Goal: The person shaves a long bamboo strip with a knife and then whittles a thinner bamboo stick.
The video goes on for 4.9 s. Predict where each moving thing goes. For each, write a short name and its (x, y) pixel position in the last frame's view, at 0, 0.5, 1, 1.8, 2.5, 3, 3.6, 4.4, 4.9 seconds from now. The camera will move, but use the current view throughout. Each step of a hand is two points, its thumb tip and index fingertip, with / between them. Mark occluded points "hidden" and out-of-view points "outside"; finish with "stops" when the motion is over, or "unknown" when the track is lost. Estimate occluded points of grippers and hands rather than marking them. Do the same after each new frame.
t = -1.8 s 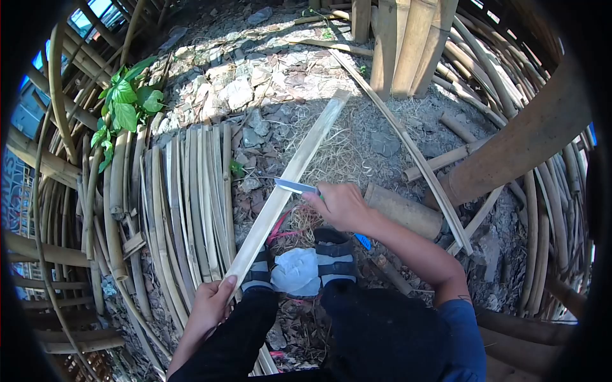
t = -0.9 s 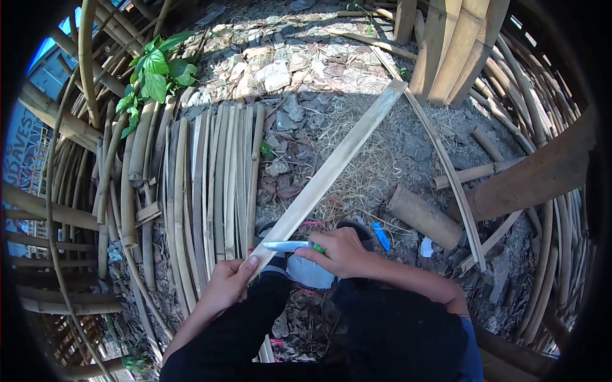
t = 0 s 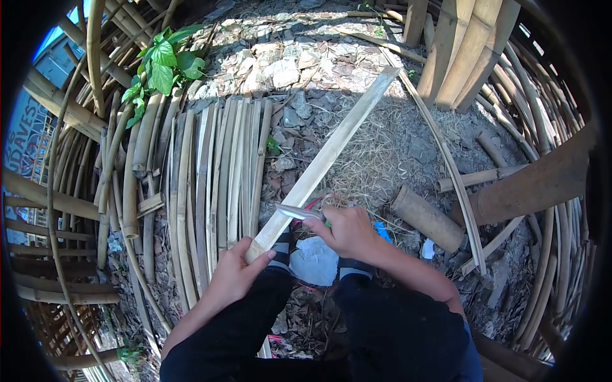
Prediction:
knife with green handle: (315, 217) (332, 188) (354, 164) (388, 117) (386, 131) (374, 141) (394, 111) (382, 123) (411, 115)
left hand: (271, 255)/(258, 258) (268, 254)/(254, 259) (267, 259)/(254, 265) (267, 263)/(259, 268) (266, 264)/(258, 271) (266, 264)/(259, 269) (267, 264)/(260, 266) (267, 262)/(260, 269) (265, 264)/(257, 273)
right hand: (307, 223)/(331, 225) (326, 194)/(345, 199) (350, 166)/(364, 181) (390, 121)/(401, 141) (383, 133)/(398, 148) (372, 144)/(387, 163) (398, 110)/(404, 132) (378, 123)/(390, 135) (415, 117)/(418, 137)

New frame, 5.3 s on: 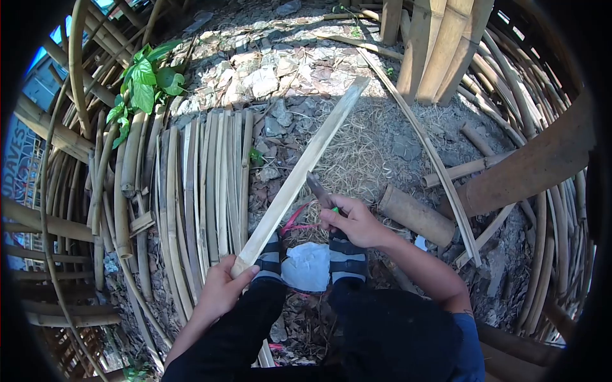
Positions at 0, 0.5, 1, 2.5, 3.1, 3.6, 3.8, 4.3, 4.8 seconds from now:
knife with green handle: (327, 202) (286, 237) (284, 237) (325, 199) (289, 225) (294, 222) (298, 215) (319, 191) (310, 204)
right hand: (326, 203)/(325, 213) (286, 235)/(300, 257) (283, 237)/(297, 257) (326, 197)/(332, 223) (292, 222)/(304, 247) (295, 217)/(306, 238) (300, 215)/(311, 237) (320, 186)/(331, 211) (309, 202)/(322, 223)

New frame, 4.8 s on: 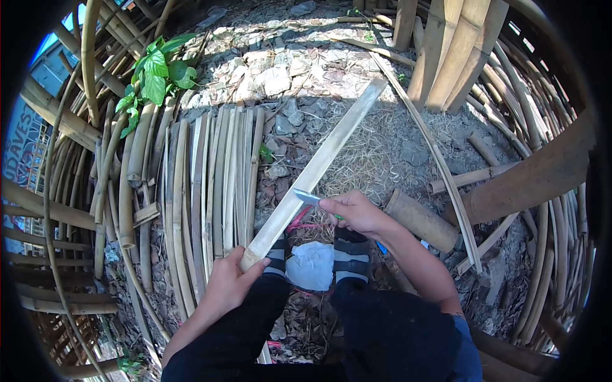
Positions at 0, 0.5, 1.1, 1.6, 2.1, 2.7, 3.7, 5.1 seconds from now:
long flat bamboo strip: (313, 173) (315, 174) (310, 180) (315, 182) (321, 182) (319, 183) (316, 171) (315, 178)
knife with green handle: (321, 202) (322, 208) (344, 175) (359, 163) (336, 205) (337, 195) (288, 252) (288, 243)
left hand: (266, 263)/(249, 269) (265, 265)/(249, 269) (262, 266)/(245, 271) (264, 270)/(250, 271) (265, 271)/(255, 272) (267, 271)/(255, 271) (265, 256)/(260, 272) (268, 258)/(263, 272)
right hand: (321, 200)/(332, 221) (322, 204)/(337, 229) (343, 172)/(352, 196) (358, 159)/(369, 183) (333, 202)/(350, 225) (334, 193)/(349, 215) (292, 257)/(290, 260) (290, 240)/(292, 246)

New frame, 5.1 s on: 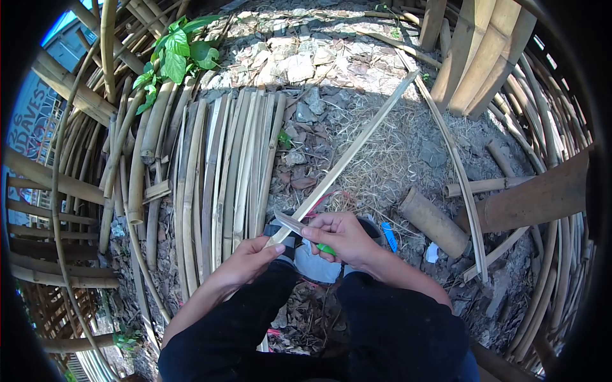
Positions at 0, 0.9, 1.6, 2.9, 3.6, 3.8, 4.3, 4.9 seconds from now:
knife with green handle: (304, 231) (314, 220) (328, 209) (394, 148) (411, 130) (421, 114) (423, 140) (403, 184)
left hand: (281, 244)/(274, 259) (281, 243)/(278, 257) (277, 247)/(270, 262) (275, 254)/(264, 269) (272, 258)/(261, 273) (274, 256)/(264, 271) (269, 257)/(261, 271) (268, 254)/(259, 267)
right hand: (306, 228)/(307, 235) (316, 219)/(316, 224) (330, 208)/(330, 212) (394, 145)/(396, 152) (410, 128)/(413, 137) (420, 110)/(422, 118) (420, 131)/(417, 139) (414, 176)/(390, 186)

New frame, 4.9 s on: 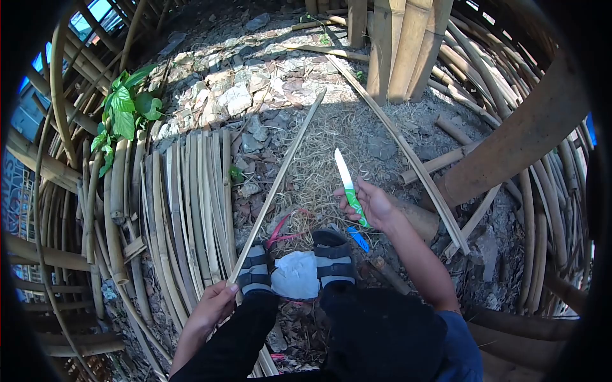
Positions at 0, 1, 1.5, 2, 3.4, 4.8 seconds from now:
long flat bamboo strip: (274, 186) (277, 184) (281, 186) (283, 186) (286, 181) (289, 178)
knife with green handle: (349, 188) (377, 181) (406, 191) (421, 205) hidden (308, 179)
right hand: (358, 177)/(337, 194) (378, 178)/(376, 180) (410, 191)/(413, 194) (419, 203)/(424, 211) (359, 134)/(340, 146) (308, 185)/(319, 179)

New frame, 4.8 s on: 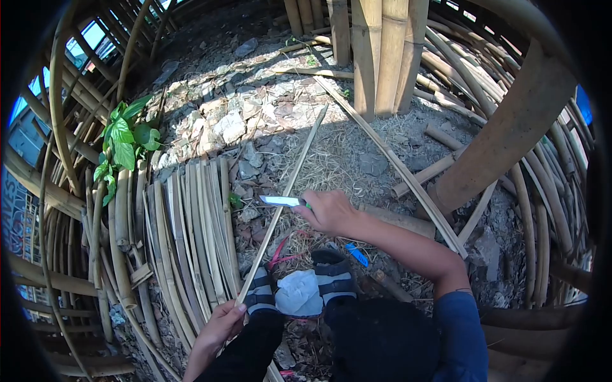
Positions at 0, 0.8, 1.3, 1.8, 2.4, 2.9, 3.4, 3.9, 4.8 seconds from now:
long flat bamboo strip: (282, 202) (280, 217) (277, 204) (278, 205) (278, 207) (268, 207) (267, 212) (267, 207) (275, 207)
knife with green handle: (298, 202) (346, 134) (378, 115) (314, 193) (275, 264) (274, 266) (266, 265) (288, 218) (297, 205)
left hand: (243, 304)/(242, 318) (242, 308)/(239, 321) (238, 308)/(236, 321) (240, 305)/(237, 319) (241, 302)/(239, 317) (242, 293)/(247, 303) (243, 293)/(246, 305) (242, 297)/(245, 309) (243, 302)/(243, 314)
right hand: (299, 209)/(310, 202) (338, 142)/(353, 141) (374, 116)/(384, 129) (312, 194)/(328, 195) (275, 271)/(294, 259) (271, 272)/(289, 262) (263, 274)/(279, 266) (281, 231)/(298, 226) (292, 211)/(312, 209)

